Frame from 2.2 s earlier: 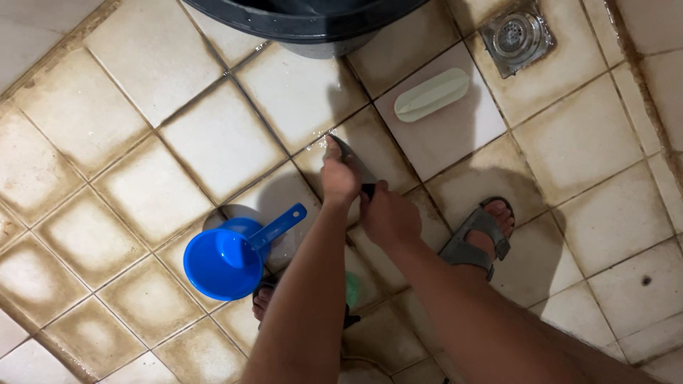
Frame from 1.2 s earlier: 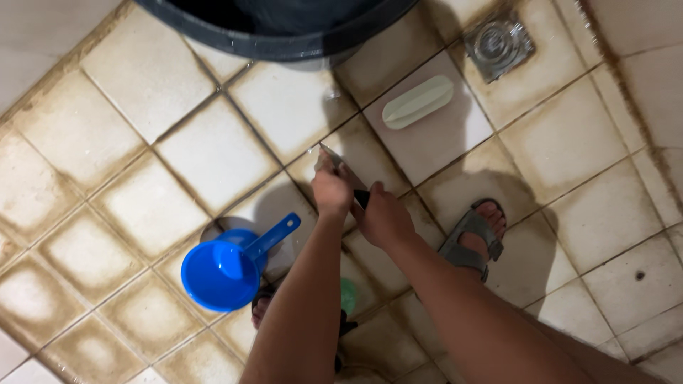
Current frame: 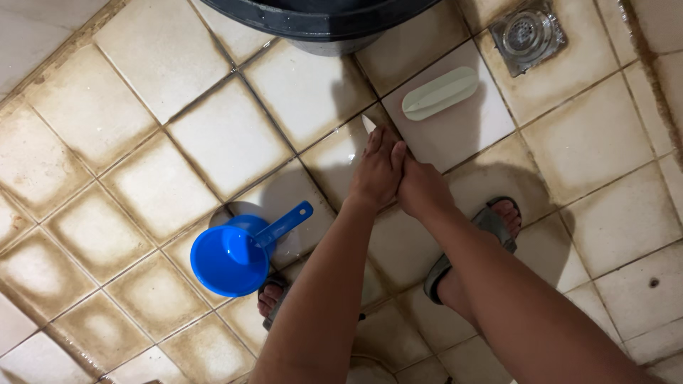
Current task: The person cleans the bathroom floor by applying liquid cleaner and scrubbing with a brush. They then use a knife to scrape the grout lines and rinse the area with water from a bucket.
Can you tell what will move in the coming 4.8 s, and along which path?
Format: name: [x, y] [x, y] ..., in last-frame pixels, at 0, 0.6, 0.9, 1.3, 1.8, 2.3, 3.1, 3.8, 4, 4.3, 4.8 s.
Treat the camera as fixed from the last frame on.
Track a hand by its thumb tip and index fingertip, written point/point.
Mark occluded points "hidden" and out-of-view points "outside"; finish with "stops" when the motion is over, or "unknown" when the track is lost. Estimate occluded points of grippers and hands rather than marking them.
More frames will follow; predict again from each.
kitchen knife with black handle: [396, 159] [393, 162] [395, 165] [384, 166] [374, 174] [373, 175] [353, 184] [345, 188] stops
left hand: [401, 145]/[386, 129] [399, 147]/[389, 135] [398, 148]/[391, 139] [385, 146]/[376, 132] [375, 154]/[368, 139] [369, 154]/[361, 139] [348, 167]/[341, 148] [340, 171]/[335, 154] [345, 172]/[338, 154] [342, 169]/[335, 151] [339, 177]/[330, 157]
right hand: [396, 167]/[397, 167] [395, 170]/[397, 170] [396, 172]/[397, 169] [389, 174]/[389, 174] [377, 177]/[375, 173] [377, 183]/[375, 172] [350, 196]/[351, 173] [343, 202]/[342, 171] [345, 199]/[347, 178] [346, 201]/[345, 171] [346, 209]/[341, 176]

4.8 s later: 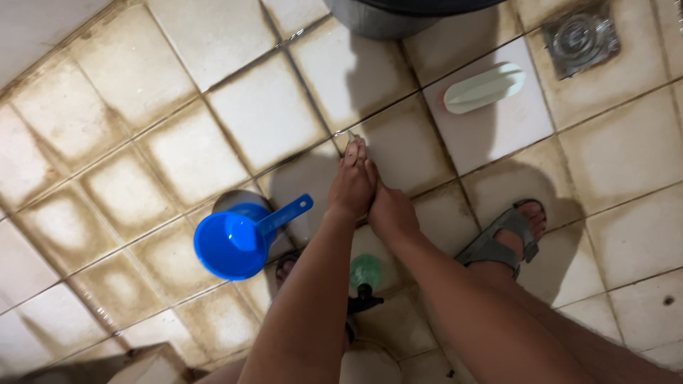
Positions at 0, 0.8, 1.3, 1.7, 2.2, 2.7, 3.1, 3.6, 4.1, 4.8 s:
kitchen knife with black handle: [375, 180] [369, 179] [363, 179] [361, 178] [365, 180] [389, 186] [424, 237] [422, 208] [423, 194] [407, 197]
left hand: [368, 164]/[361, 143] [365, 160]/[363, 148] [359, 162]/[357, 149] [359, 161]/[359, 152] [361, 165]/[357, 151] [383, 182]/[375, 157] [407, 229]/[388, 197] [410, 203]/[379, 171] [407, 190]/[370, 157] [390, 181]/[365, 155]
right hand: [374, 196]/[371, 163] [371, 190]/[367, 171] [370, 191]/[365, 168] [367, 196]/[362, 178] [367, 194]/[362, 169] [388, 209]/[411, 192] [426, 264]/[438, 268] [428, 244]/[451, 225] [427, 231]/[453, 209] [413, 228]/[431, 210]

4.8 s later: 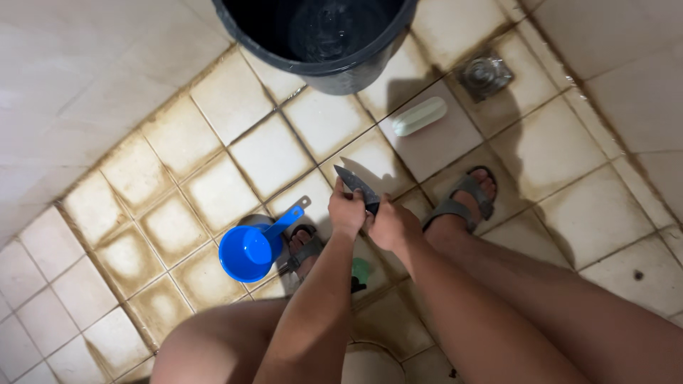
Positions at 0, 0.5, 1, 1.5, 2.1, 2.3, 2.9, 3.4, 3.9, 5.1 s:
kitchen knife with black handle: [369, 197] [352, 196] [349, 196] stops
left hand: [357, 189]/[338, 173] [342, 188]/[328, 178] [339, 188]/[327, 178] [335, 184]/[324, 174] [338, 181]/[330, 172] [337, 185]/[329, 176] [333, 186]/[323, 176] [333, 186]/[323, 176] [332, 183]/[323, 172] [335, 184]/[330, 177]
right hand: [370, 216]/[386, 204] [349, 207]/[362, 206] [345, 207]/[357, 207] [342, 204]/[355, 205] stops

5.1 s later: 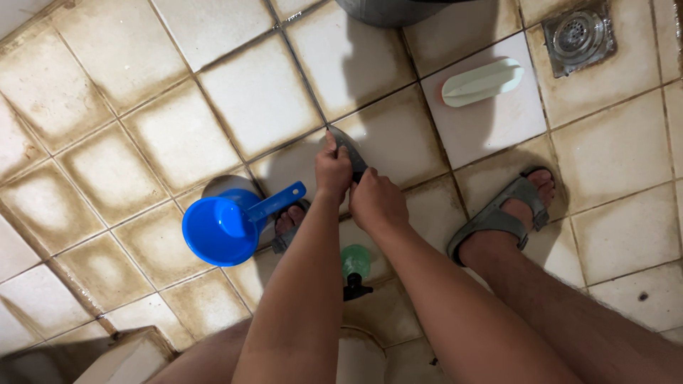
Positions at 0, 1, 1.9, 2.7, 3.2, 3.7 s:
kitchen knife with black handle: [359, 169] [370, 181] [368, 171] [364, 171] [376, 165] [378, 161]
left hand: [343, 149]/[336, 137] [372, 145]/[371, 137] [363, 140]/[361, 129] [354, 143]/[353, 133] [366, 146]/[348, 128] [365, 135]/[358, 125]
right hand: [352, 184]/[369, 185] [373, 179]/[368, 183] [368, 169]/[360, 162] [360, 171]/[351, 170] [379, 182]/[376, 165] [378, 178]/[374, 160]

